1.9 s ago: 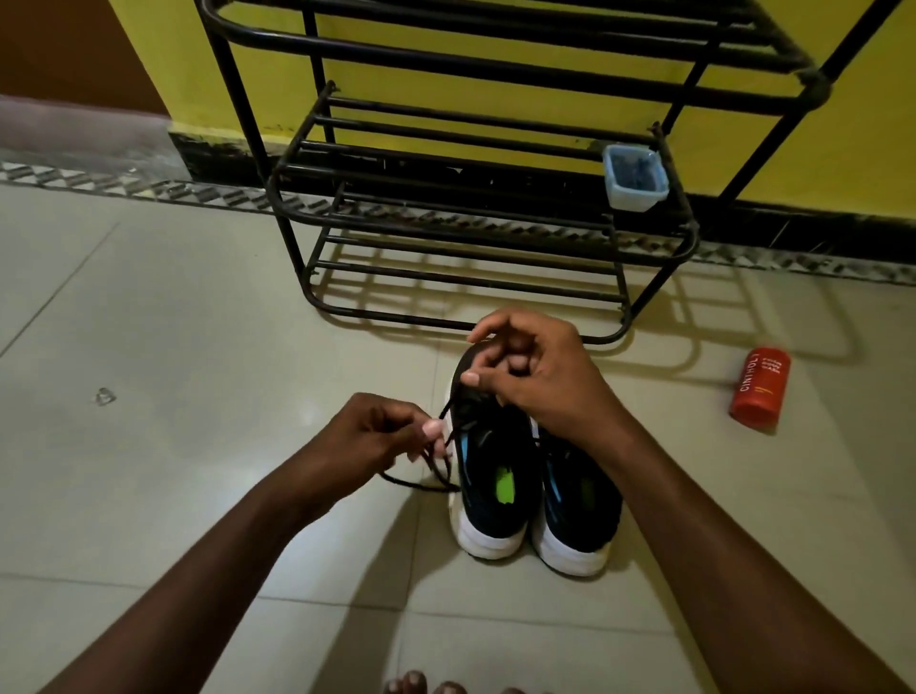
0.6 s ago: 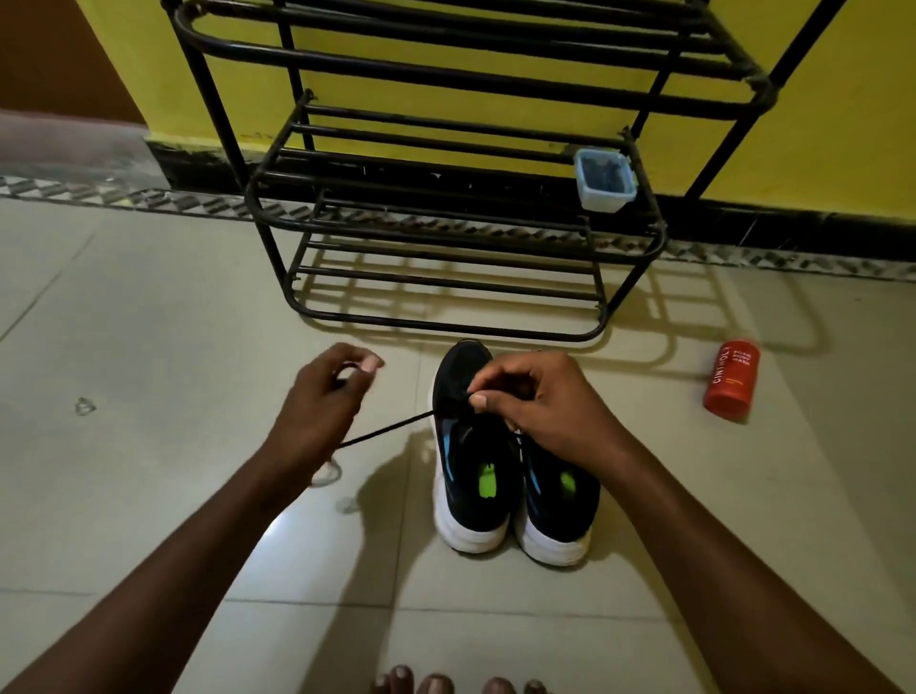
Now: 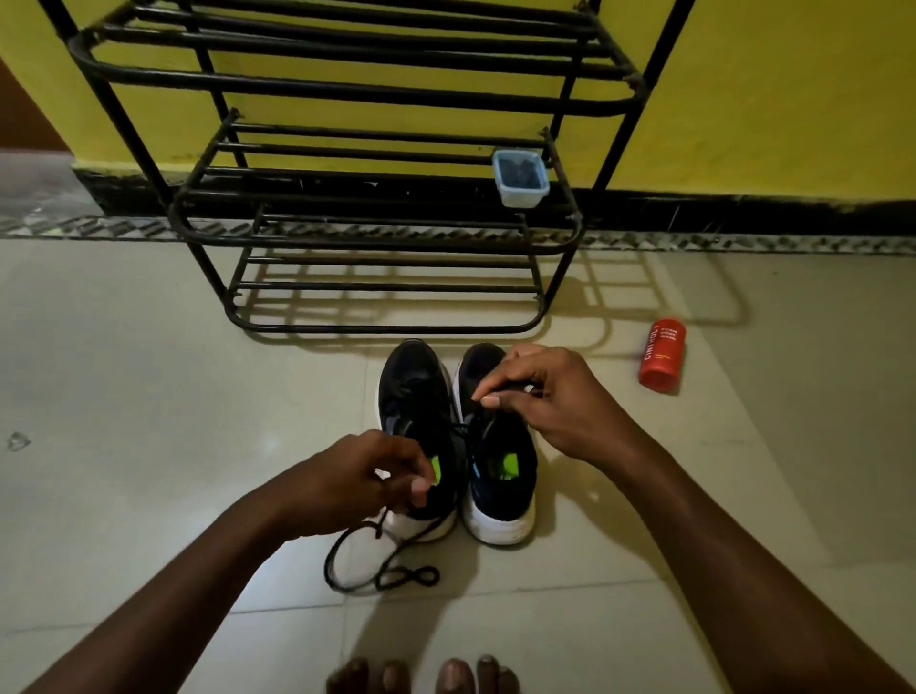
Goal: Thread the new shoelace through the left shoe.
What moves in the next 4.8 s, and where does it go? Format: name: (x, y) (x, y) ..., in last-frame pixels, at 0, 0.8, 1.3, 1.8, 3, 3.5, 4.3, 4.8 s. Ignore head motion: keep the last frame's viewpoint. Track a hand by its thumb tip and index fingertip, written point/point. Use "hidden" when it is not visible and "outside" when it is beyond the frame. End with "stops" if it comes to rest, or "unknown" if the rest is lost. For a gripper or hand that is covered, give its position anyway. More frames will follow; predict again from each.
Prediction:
black shoelace: (358, 580) (402, 572) (391, 576) stops
left hand: (429, 482)/(433, 489) (487, 370)/(488, 377) (475, 364)/(482, 366) (494, 376)/(491, 371) (492, 383)/(498, 382) (491, 384)/(497, 388) (497, 383)/(501, 379) (495, 387)/(491, 365)
right hand: (487, 398)/(476, 393) (534, 357)/(523, 354) (498, 415)/(508, 375) (520, 398)/(515, 386) (518, 401)/(521, 386) (518, 401)/(521, 385) (518, 394)/(519, 383) (519, 385)/(513, 388)

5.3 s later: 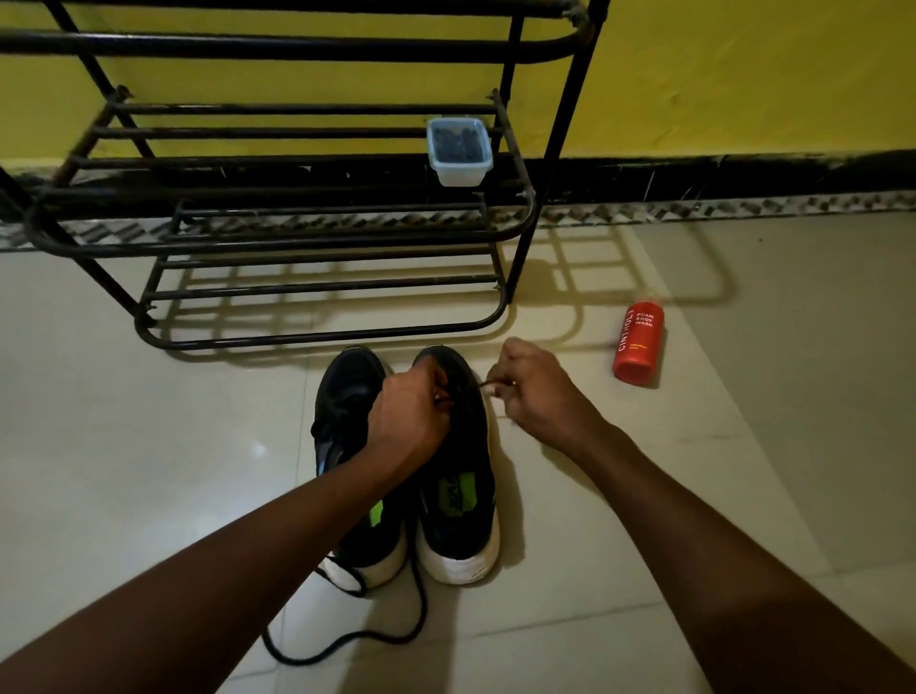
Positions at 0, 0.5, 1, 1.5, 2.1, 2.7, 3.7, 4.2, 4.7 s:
black shoelace: (401, 638) (382, 593) (510, 391) (521, 392) (483, 400) (518, 392) (488, 426) (480, 431) (489, 427)
left hand: (444, 399)/(442, 377) (443, 400)/(443, 382) (441, 403)/(444, 382) (438, 408)/(441, 389) (467, 381)/(462, 363) (431, 295)/(431, 297) (414, 368)/(424, 368) (416, 389)/(424, 369) (458, 418)/(418, 377)
right hand: (490, 386)/(493, 395) (480, 396)/(481, 394) (548, 373)/(552, 390) (584, 384)/(587, 406) (505, 402)/(489, 361) (452, 309)/(459, 325) (477, 369)/(475, 385) (462, 380)/(448, 379) (467, 371)/(465, 381)

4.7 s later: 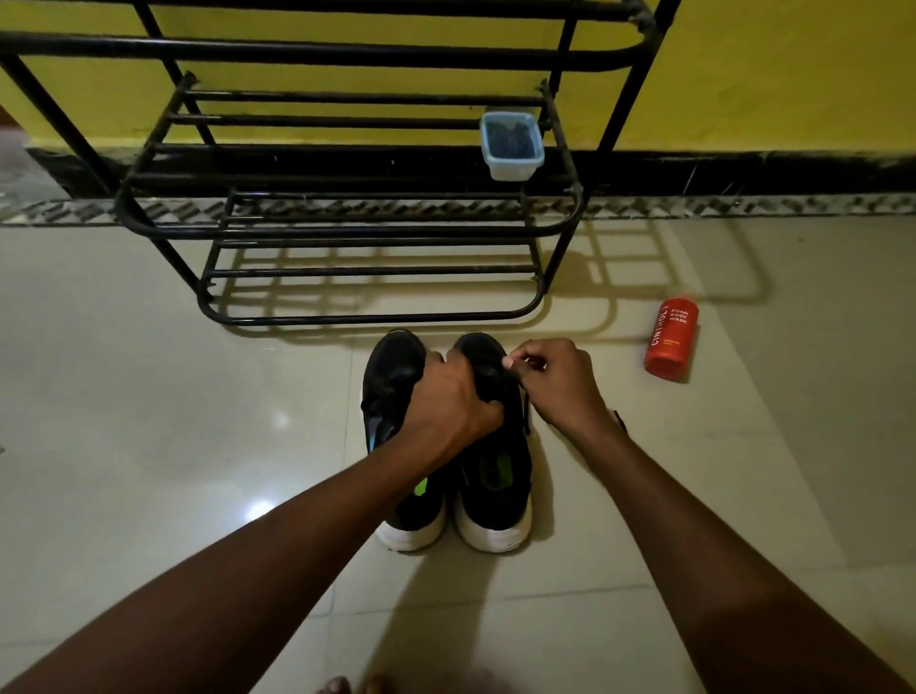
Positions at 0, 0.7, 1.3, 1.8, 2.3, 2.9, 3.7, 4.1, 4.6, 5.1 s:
black shoelace: (527, 412) (537, 437) (576, 399) (576, 400) (574, 397) (575, 396) (571, 394) (582, 406) (519, 383) (508, 382)
left hand: (500, 402)/(461, 362) (477, 378)/(473, 373) (475, 379)/(467, 389) (454, 374)/(455, 378) (459, 385)/(460, 377) (468, 376)/(464, 375) (469, 370)/(455, 369) (462, 362)/(454, 369) (438, 377)/(425, 358) (429, 370)/(425, 318)
right hand: (508, 359)/(506, 368) (492, 381)/(489, 381) (491, 389)/(478, 384) (476, 392)/(466, 372) (479, 394)/(470, 387) (468, 387)/(466, 381) (487, 389)/(479, 384) (483, 398)/(491, 381) (498, 428)/(526, 408) (501, 428)/(519, 405)

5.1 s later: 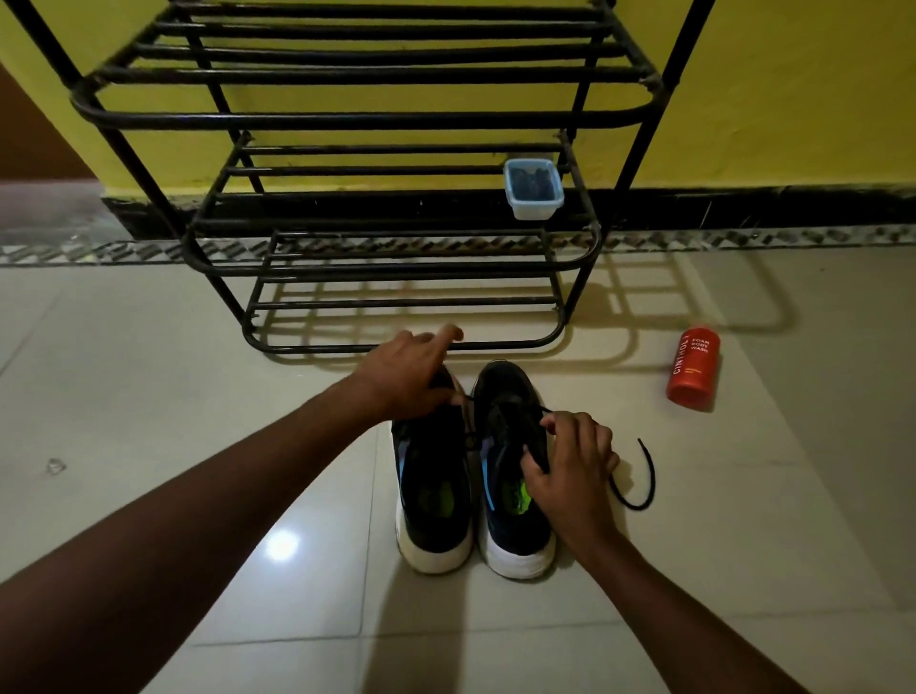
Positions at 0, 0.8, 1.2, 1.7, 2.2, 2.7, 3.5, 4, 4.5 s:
black shoelace: (532, 408) (544, 413) (538, 404) (565, 370) (568, 376) (570, 309) (584, 277) (581, 378) (519, 405)
left hand: (457, 395)/(453, 347) (501, 343)/(477, 363) (501, 308)/(491, 301) (492, 259)/(519, 248) (516, 211)/(511, 245) (494, 92)/(502, 87) outside (492, 197)/(488, 171) (496, 421)/(500, 390)
right hand: (526, 452)/(543, 430) (553, 434)/(542, 409) (555, 396)/(561, 393) (611, 288)/(578, 269) (609, 234)/(594, 270) (622, 117)/(593, 155) (624, 47)/(586, 88) (586, 219)/(595, 197) (542, 418)/(525, 402)

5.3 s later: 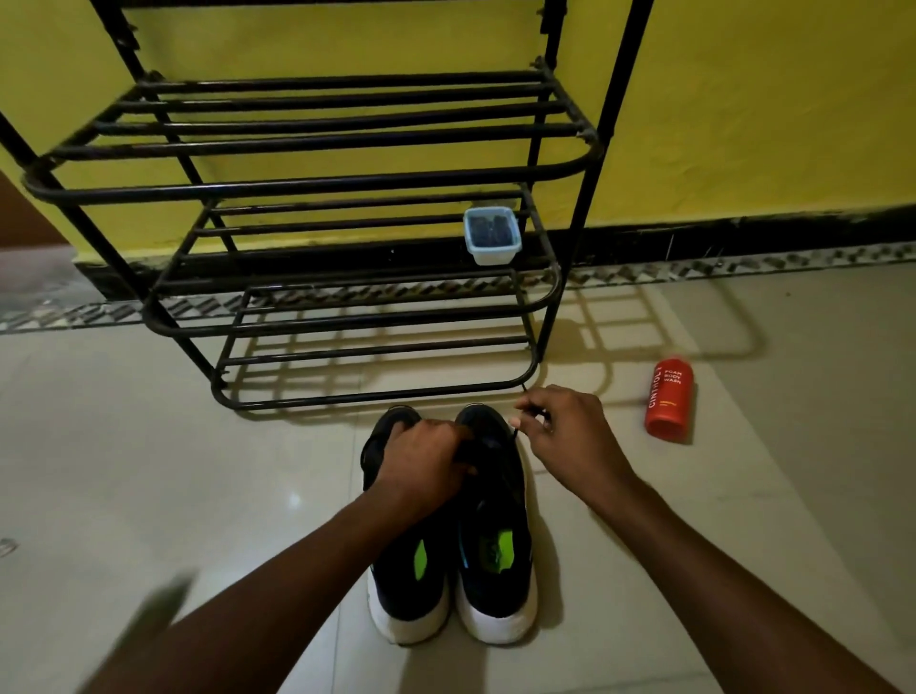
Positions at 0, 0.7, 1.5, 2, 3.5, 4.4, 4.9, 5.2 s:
black shoelace: (512, 436) (541, 370) (524, 314) (536, 357) (527, 483) (532, 322) (512, 318) (514, 318)
left hand: (472, 460)/(476, 435) (456, 181)/(472, 183) (457, 127)/(471, 128) (442, 174)/(465, 184) (431, 412)/(463, 405) (479, 110)/(489, 109) (454, 100)/(470, 116) (454, 100)/(470, 121)
right hand: (516, 413)/(513, 407) (557, 170)/(555, 170) (540, 51)/(560, 7) (564, 117)/(566, 100) (522, 434)/(521, 430) (540, 107)/(561, 63) (508, 108)/(546, 49) (509, 104)/(547, 42)

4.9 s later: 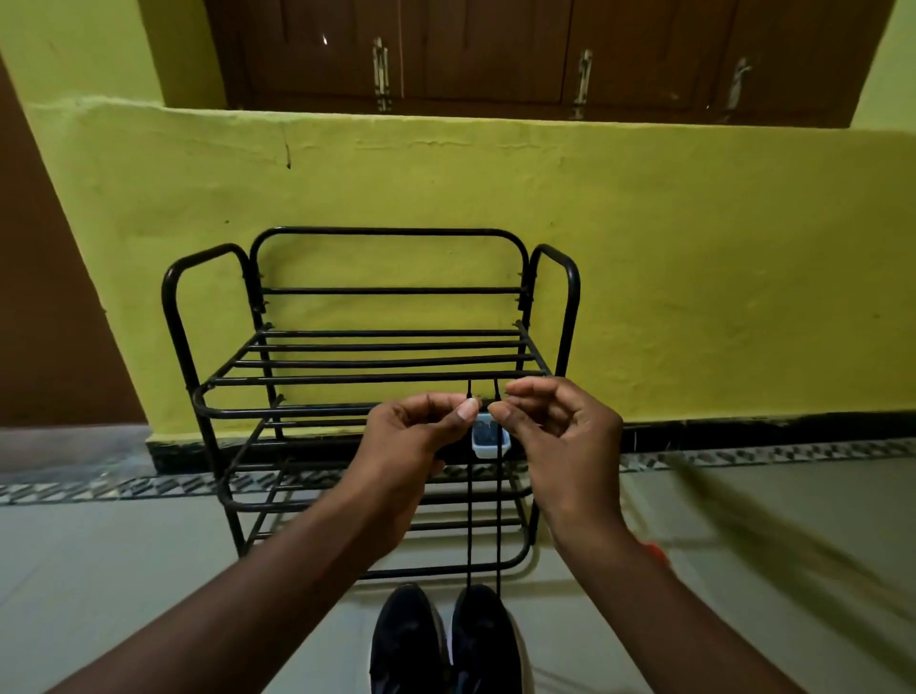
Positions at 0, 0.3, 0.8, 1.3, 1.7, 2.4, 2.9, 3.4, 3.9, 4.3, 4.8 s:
black shoelace: (498, 508) (499, 508) (503, 520) (551, 654) outside outside outside outside (520, 656) (460, 616) (455, 625)
left hand: (471, 408)/(477, 410) (471, 407)/(477, 411) (457, 426)/(465, 428) (454, 563)/(450, 575) (483, 675)/(479, 639) (469, 639)/(459, 630) (460, 638)/(461, 635) (457, 634)/(469, 636) (437, 585)/(447, 575) (465, 602)/(451, 601) (454, 598)/(431, 604)
right hand: (494, 408)/(509, 390) (495, 407)/(509, 388) (503, 420)/(512, 409) (506, 543)/(500, 541) (503, 625)/(498, 625) (486, 639)/(483, 642) (491, 644)/(481, 650) (478, 643)/(477, 643) (493, 693)/(511, 649) outside/(519, 649) outside/(512, 654)

